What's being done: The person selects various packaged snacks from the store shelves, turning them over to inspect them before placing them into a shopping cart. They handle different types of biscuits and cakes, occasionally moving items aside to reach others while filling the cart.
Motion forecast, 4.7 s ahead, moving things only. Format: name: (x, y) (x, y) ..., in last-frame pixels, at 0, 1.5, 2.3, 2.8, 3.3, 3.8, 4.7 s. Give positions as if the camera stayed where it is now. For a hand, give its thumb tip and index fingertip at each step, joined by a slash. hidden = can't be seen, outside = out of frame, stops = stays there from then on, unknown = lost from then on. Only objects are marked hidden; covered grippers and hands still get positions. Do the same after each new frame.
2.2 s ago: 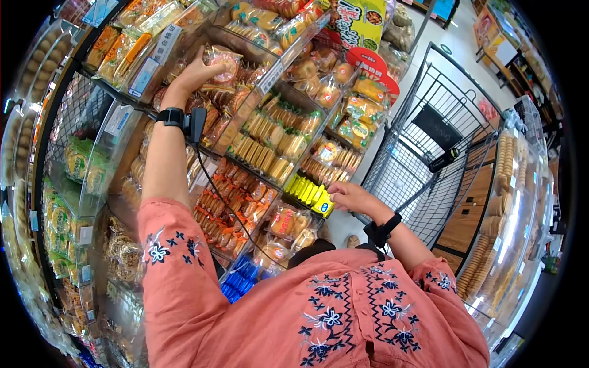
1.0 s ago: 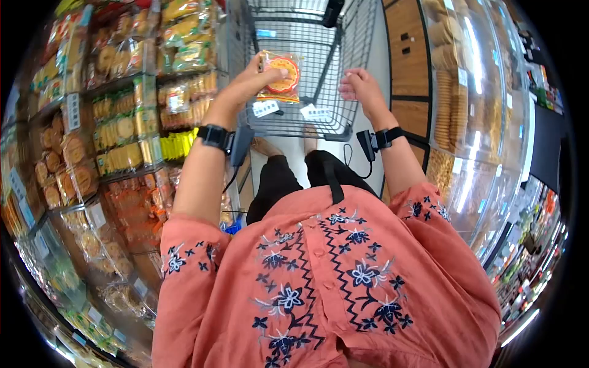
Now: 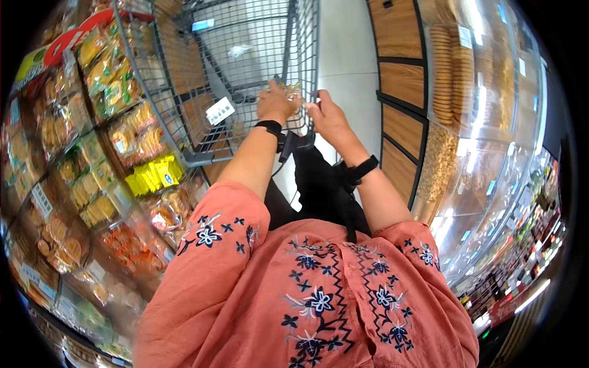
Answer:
round cracker packet with orange print: (290, 97) (295, 70) stops
gray wire shopping cart: (232, 66) (246, 70) (283, 37) (277, 40) (237, 31) (237, 21) (165, 124)
bun in clear wrapper with white lettering: hidden (254, 117) (254, 117) (254, 121) (247, 154) (206, 205) (183, 240)
left hand: (299, 100)/(270, 84) (247, 133)/(243, 133) (260, 111)/(259, 107) (258, 119)/(258, 117) (244, 158)/(246, 155) (205, 226)/(201, 215) (176, 279)/(173, 264)
right hand: (308, 105)/(314, 98) (335, 56)/(337, 53) (364, 38)/(367, 36) (347, 40)/(351, 39) (332, 67)/(335, 63) (329, 85)/(343, 86) (163, 246)/(178, 241)

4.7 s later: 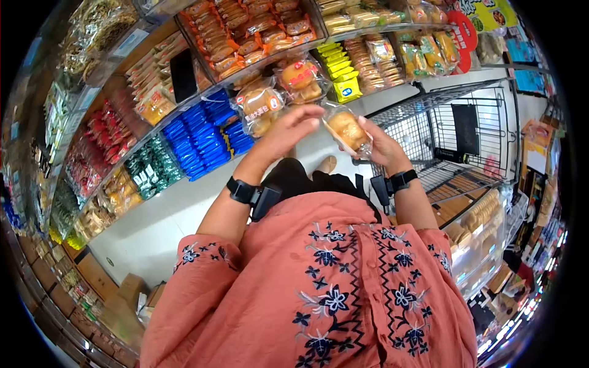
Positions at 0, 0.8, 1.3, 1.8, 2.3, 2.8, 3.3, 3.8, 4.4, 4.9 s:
bun in clear wrapper with white lettering: (347, 130) (358, 124) (359, 124) (360, 128) (361, 130) (376, 132) (372, 133) (359, 134) (348, 129) (341, 119)
bun in clear wrapper with white lettering: (258, 103) (231, 118) (240, 118) (260, 99) (250, 100) stops
bun in clear wrapper with red label: (298, 75) (298, 75) (298, 75) (298, 75) (303, 74) (329, 121) (316, 103) (301, 73) stops
left hand: (317, 122)/(322, 113) (239, 129)/(213, 103) (248, 132)/(224, 102) (259, 118)/(251, 81) (305, 90)/(293, 60) (321, 138)/(330, 101) (311, 126)/(316, 89) (299, 89)/(297, 60) (324, 113)/(315, 99) (338, 125)/(328, 115)
right hand: (363, 114)/(341, 121) (375, 116)/(352, 117) (375, 116)/(355, 118) (377, 124)/(360, 122) (376, 126)/(361, 126) (391, 132)/(376, 128) (386, 131)/(371, 127) (374, 129)/(360, 130) (357, 127)/(358, 124) (345, 127)/(356, 113)

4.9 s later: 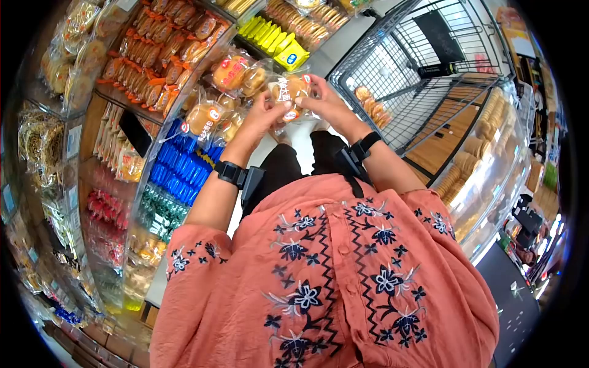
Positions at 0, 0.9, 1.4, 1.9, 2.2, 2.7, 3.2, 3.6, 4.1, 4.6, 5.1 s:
bun in clear wrapper with white lettering: (290, 94) (301, 118) (267, 101) (266, 93) stops
left hand: (289, 102)/(279, 94) (281, 126)/(258, 99) (264, 113)/(253, 101) (249, 106)/(247, 105) (258, 107)/(249, 96) (261, 107)/(253, 92) (265, 111)/(255, 93) (252, 123)/(240, 106) (223, 124)/(212, 110) (293, 113)/(293, 98) (305, 110)/(300, 96)
right hand: (298, 100)/(307, 77) (310, 128)/(303, 105) (282, 98)/(266, 87) (281, 82)/(289, 64) (277, 89)/(283, 91) (271, 85)/(272, 86) (275, 88)/(282, 84) (284, 94)/(290, 88) (332, 95)/(330, 97) (366, 122)/(364, 111) (366, 127)/(362, 123)

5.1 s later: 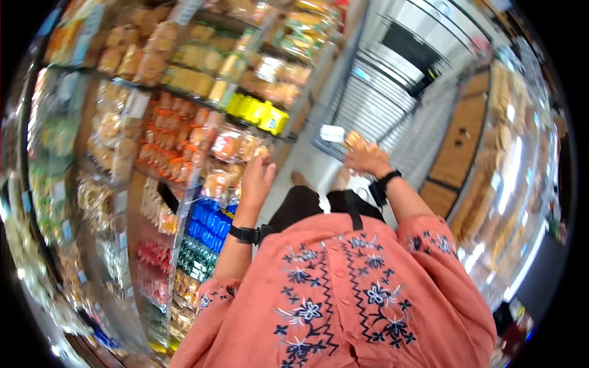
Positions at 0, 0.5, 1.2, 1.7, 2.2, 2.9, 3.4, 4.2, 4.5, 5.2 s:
small stack of round cracker packets: hidden hidden hidden hidden (100, 63) (107, 55) (125, 55) (120, 45) (195, 41) (352, 128)
left hand: (273, 166)/(267, 156) (189, 154)/(178, 149) (98, 140)/(84, 138) (109, 129)/(96, 128) (113, 102)/(97, 96) (136, 61)/(124, 51) (139, 59)/(128, 49) (120, 46)/(112, 25) (192, 49)/(187, 14) (361, 134)/(347, 107)
right hand: (347, 164)/(346, 161) (301, 126)/(299, 123) (217, 130)/(222, 129) (218, 134)/(223, 132) (314, 135)/(317, 135) (320, 121)/(318, 120) (328, 130)/(327, 129) (364, 133)/(361, 132) (404, 145)/(401, 143) (363, 131)/(361, 131)

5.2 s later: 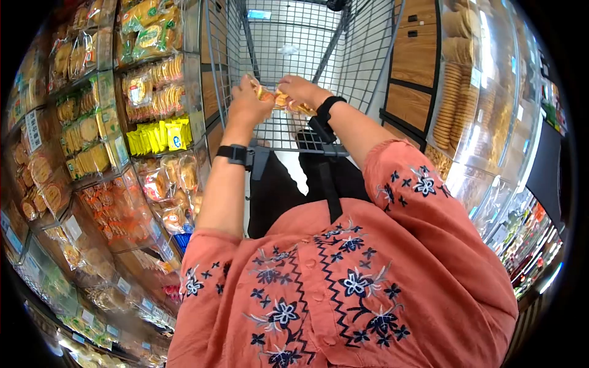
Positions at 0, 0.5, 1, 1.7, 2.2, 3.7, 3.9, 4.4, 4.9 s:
small stack of round cracker packets: (261, 94) (261, 96) (253, 99) (257, 109) stops
left hand: (273, 99)/(242, 75) (272, 98)/(246, 85) (267, 103)/(255, 91) (83, 159)/(76, 148) (26, 213)/(21, 211) (39, 207)/(20, 205) stops
right hand: (278, 88)/(277, 85) (279, 94)/(276, 87) (274, 106)/(270, 98) (276, 88)/(273, 86) (191, 110)/(194, 105) (126, 170)/(133, 162) (115, 179)/(123, 169) (83, 189)/(90, 180) (35, 213)/(40, 205)

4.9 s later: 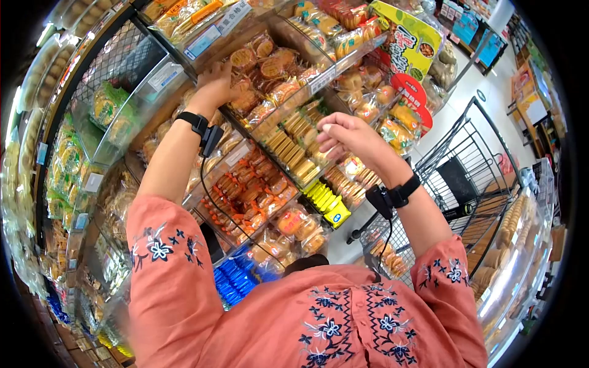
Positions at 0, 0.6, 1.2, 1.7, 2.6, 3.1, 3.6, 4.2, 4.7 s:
large bunch of round cracker packets: (240, 85) (240, 73) (244, 78) (244, 77) (242, 77) (243, 75) (260, 62) (279, 53) (419, 181)
left hand: (240, 93)/(228, 62) (249, 64)/(226, 50) (252, 67)/(243, 63) (249, 65)/(244, 61) (252, 54)/(247, 59) (255, 61)/(248, 63) (277, 48)/(263, 46) (306, 35)/(285, 24) (448, 178)/(432, 158)
right hand: (326, 126)/(320, 128) (241, 79)/(258, 77) (245, 98)/(254, 88) (244, 78)/(253, 79) (248, 72)/(242, 73) (246, 67)/(246, 65) (264, 59)/(269, 50) (292, 45)/(286, 36) (438, 185)/(439, 169)

